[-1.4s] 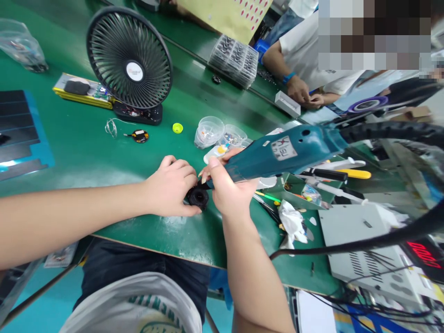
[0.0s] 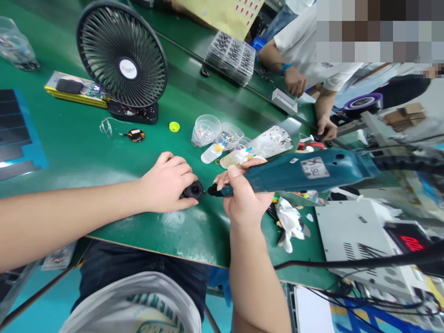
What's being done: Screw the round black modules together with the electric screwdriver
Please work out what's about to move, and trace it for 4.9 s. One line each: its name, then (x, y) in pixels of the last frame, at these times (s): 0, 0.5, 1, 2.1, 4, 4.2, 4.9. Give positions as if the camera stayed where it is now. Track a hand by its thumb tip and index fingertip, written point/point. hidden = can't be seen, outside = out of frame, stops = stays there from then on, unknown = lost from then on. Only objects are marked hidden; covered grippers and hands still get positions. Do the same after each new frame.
teal electric screwdriver: (294, 174) (295, 174) (308, 185) (297, 184) (351, 292) (351, 292) (340, 281)
round black module back housing: (194, 191) (194, 190) (193, 189) (193, 189) (178, 181) stops
right hand: (227, 165)/(244, 165) (226, 164)/(241, 169) (235, 169)/(251, 170) (225, 169)/(241, 171) (184, 161)/(180, 148) (183, 161)/(178, 148) (317, 277)/(311, 281)

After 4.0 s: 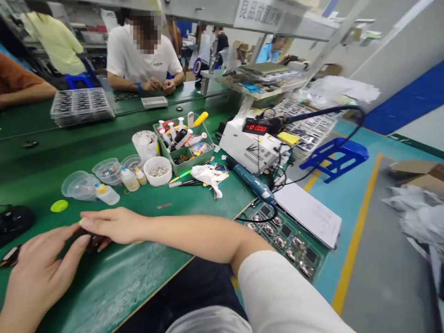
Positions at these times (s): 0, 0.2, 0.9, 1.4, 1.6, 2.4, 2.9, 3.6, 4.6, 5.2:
round black module back housing: (94, 241) (92, 243) (95, 241) (90, 240) (94, 238) (90, 237) (87, 233) (103, 226) (94, 232) (102, 225)
crumpled white cloth: (210, 175) (210, 175) (210, 175) (210, 175) (208, 172) (216, 124) (205, 135) stops
right hand: (75, 225)/(71, 216) (72, 227)/(72, 217) (246, 189)/(251, 193) (251, 186)/(249, 186) (209, 188)/(211, 188) (225, 130)/(221, 130) (87, 230)/(84, 214) (90, 212)/(91, 230) (82, 231)/(86, 230) (91, 232)/(88, 222)

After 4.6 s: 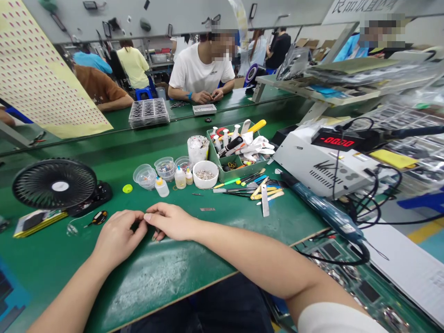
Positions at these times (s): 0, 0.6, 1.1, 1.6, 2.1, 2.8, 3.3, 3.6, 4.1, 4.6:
round black module back housing: (147, 220) (153, 216) (151, 219) (152, 216) (152, 216) (158, 211) (156, 216) (157, 212) (153, 215) (159, 202)
right hand: (141, 216)/(142, 216) (146, 219)/(145, 210) (145, 221)/(142, 219) (140, 222)/(143, 211) (138, 227)/(142, 208) (140, 217)/(144, 202) (140, 222)/(141, 204) (145, 218)/(143, 205) (147, 220)/(140, 209) (157, 200)/(155, 191)

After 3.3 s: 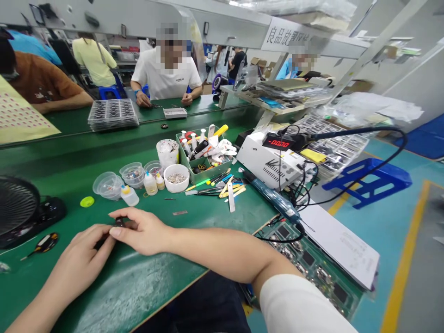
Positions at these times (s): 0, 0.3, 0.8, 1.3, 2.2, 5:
round black module back housing: (123, 225) (125, 220) (120, 225) (126, 209) (119, 219) hidden
left hand: (118, 233)/(115, 235) (119, 230)/(117, 236) (115, 230)/(113, 239) (105, 226)/(109, 229) (116, 228)/(118, 234) unknown
right hand: (103, 235)/(105, 214) (109, 229)/(106, 215) (111, 232)/(103, 220) (122, 207)/(122, 198) (111, 222)/(109, 211) unknown

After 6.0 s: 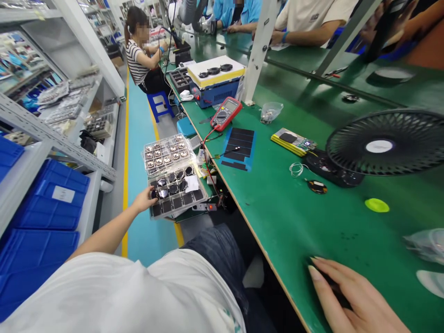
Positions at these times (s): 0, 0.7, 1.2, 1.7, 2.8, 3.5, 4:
round black module back housing: (334, 289) (339, 296) outside (436, 323) (405, 315) (424, 315) (423, 314)
round black module with glossy face: (154, 194) (234, 205) outside (439, 315) (407, 309) (427, 310) (426, 310)
left hand: (158, 194)/(156, 189) (234, 213)/(240, 189) (402, 315)/outside (391, 317)/outside (398, 310)/(426, 304) (396, 320)/outside (397, 321)/outside
right hand: (313, 276)/(309, 260) (322, 289)/(310, 265) outside outside/(433, 307) outside/(404, 301) outside/(433, 306) outside/(436, 311)

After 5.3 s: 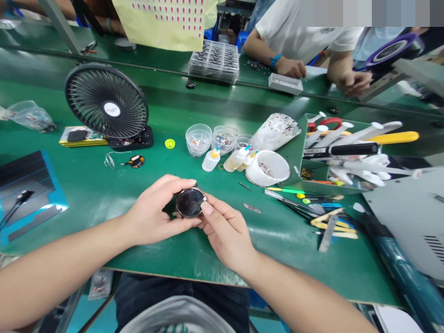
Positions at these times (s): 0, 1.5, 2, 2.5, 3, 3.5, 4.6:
teal electric screwdriver: (401, 266) (401, 266) (401, 266) (401, 266) (401, 266) (401, 266) outside
round black module back housing: (190, 206) (189, 208) (189, 210) (190, 209) (214, 189) (200, 210) (200, 210)
round black module with glossy face: (190, 203) (187, 210) (186, 211) (188, 211) (214, 190) (200, 212) (200, 212)
left hand: (196, 214)/(198, 184) (190, 198)/(189, 199) (190, 201)/(188, 201) (193, 199)/(189, 201) (174, 163)/(172, 159) (192, 185)/(185, 166) (274, 282)/(273, 270)
right hand: (203, 203)/(188, 191) (192, 211)/(180, 195) (191, 212)/(180, 196) (191, 209)/(179, 194) (213, 197)/(207, 183) (212, 232)/(209, 215) (305, 307)/(316, 319)

